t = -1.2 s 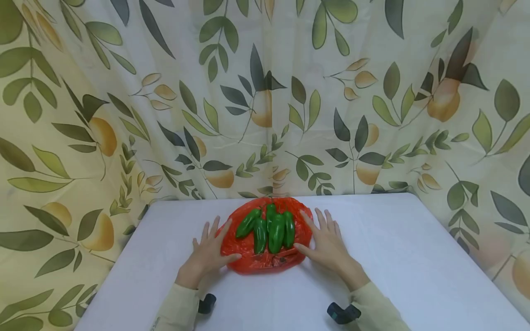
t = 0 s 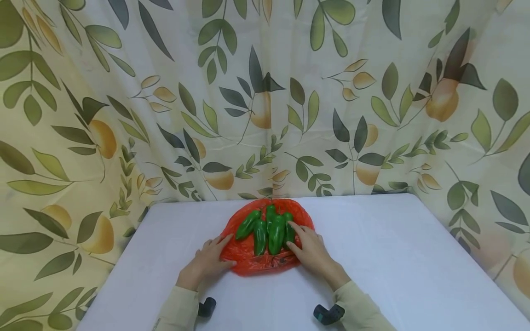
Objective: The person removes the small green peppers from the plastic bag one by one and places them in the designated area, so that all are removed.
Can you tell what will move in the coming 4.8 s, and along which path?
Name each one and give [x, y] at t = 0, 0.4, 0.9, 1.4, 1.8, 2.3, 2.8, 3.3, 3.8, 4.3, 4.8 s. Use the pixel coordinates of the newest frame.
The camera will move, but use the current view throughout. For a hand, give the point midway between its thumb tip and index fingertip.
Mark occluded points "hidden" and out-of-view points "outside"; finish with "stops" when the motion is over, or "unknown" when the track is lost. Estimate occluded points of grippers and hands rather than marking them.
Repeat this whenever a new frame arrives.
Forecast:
small green pepper: [289, 230] [287, 230] [290, 230] [293, 219] [310, 211] [320, 215] [322, 218] [324, 223] [323, 225] stops
right hand: [296, 232] [294, 237] [294, 237] [300, 228] [318, 218] [326, 219] [329, 220] stops

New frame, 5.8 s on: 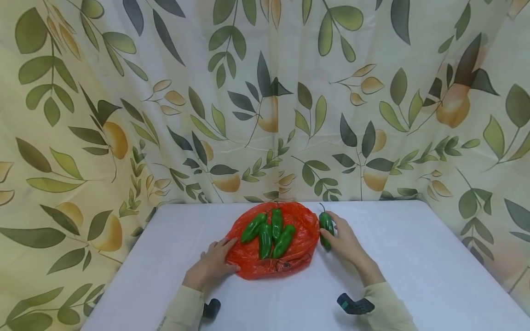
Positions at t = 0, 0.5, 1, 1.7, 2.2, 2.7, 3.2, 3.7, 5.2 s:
small green pepper: [284, 242] [284, 242] [284, 242] [284, 242] [284, 242] [284, 242] [289, 241] [292, 234] [311, 219]
right hand: [332, 220] [320, 222] [304, 231] [296, 238] [292, 243] [289, 247] [292, 247] [298, 242] [317, 218]

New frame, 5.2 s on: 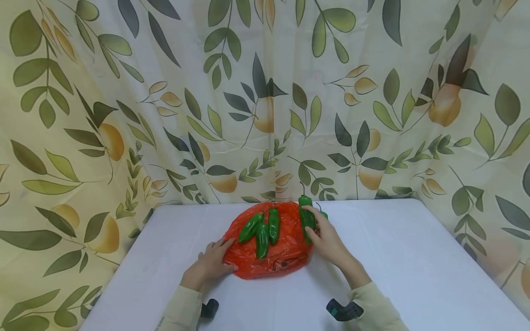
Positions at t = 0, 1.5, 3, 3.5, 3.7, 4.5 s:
small green pepper: [307, 218] [332, 214] [337, 229] stops
right hand: [313, 217] [338, 215] [344, 226] stops

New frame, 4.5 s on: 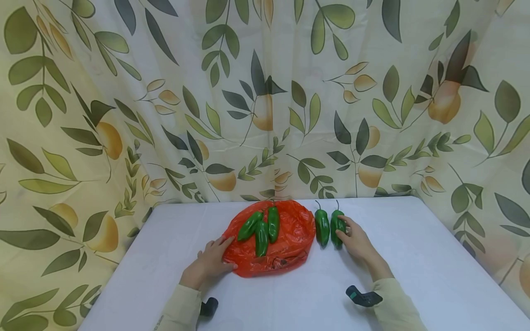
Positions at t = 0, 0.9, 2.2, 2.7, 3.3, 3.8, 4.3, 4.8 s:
right hand: [347, 223] [345, 215] [299, 229] [277, 244] [268, 257] [270, 256] [277, 254] [280, 254]

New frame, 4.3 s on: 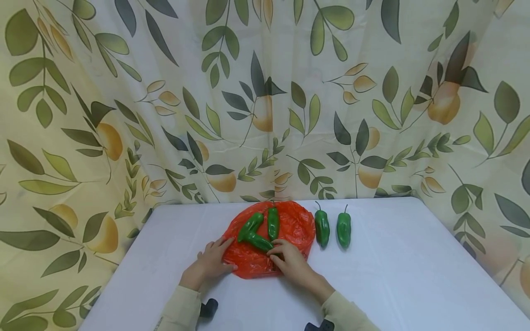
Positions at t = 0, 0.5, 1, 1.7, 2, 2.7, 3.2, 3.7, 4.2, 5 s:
small green pepper: [259, 242] [262, 242] [269, 221] [296, 217] [316, 211] [348, 205] [355, 205] [356, 212] [357, 214] [360, 218]
right hand: [277, 255] [280, 255] [280, 236] [303, 229] [320, 221] [353, 210] [360, 211] [361, 216] [363, 219] [365, 222]

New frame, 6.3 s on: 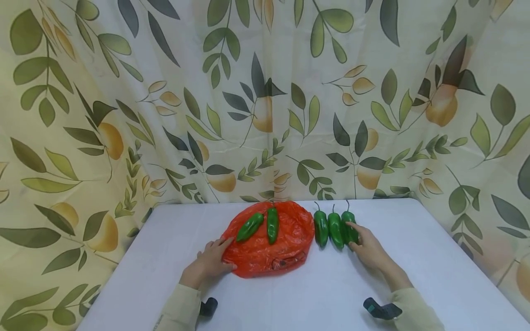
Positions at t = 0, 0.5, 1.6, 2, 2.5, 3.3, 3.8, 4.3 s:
right hand: [357, 232] [356, 230] [362, 223] [356, 220] [340, 223] [305, 225] [290, 227] [279, 230]

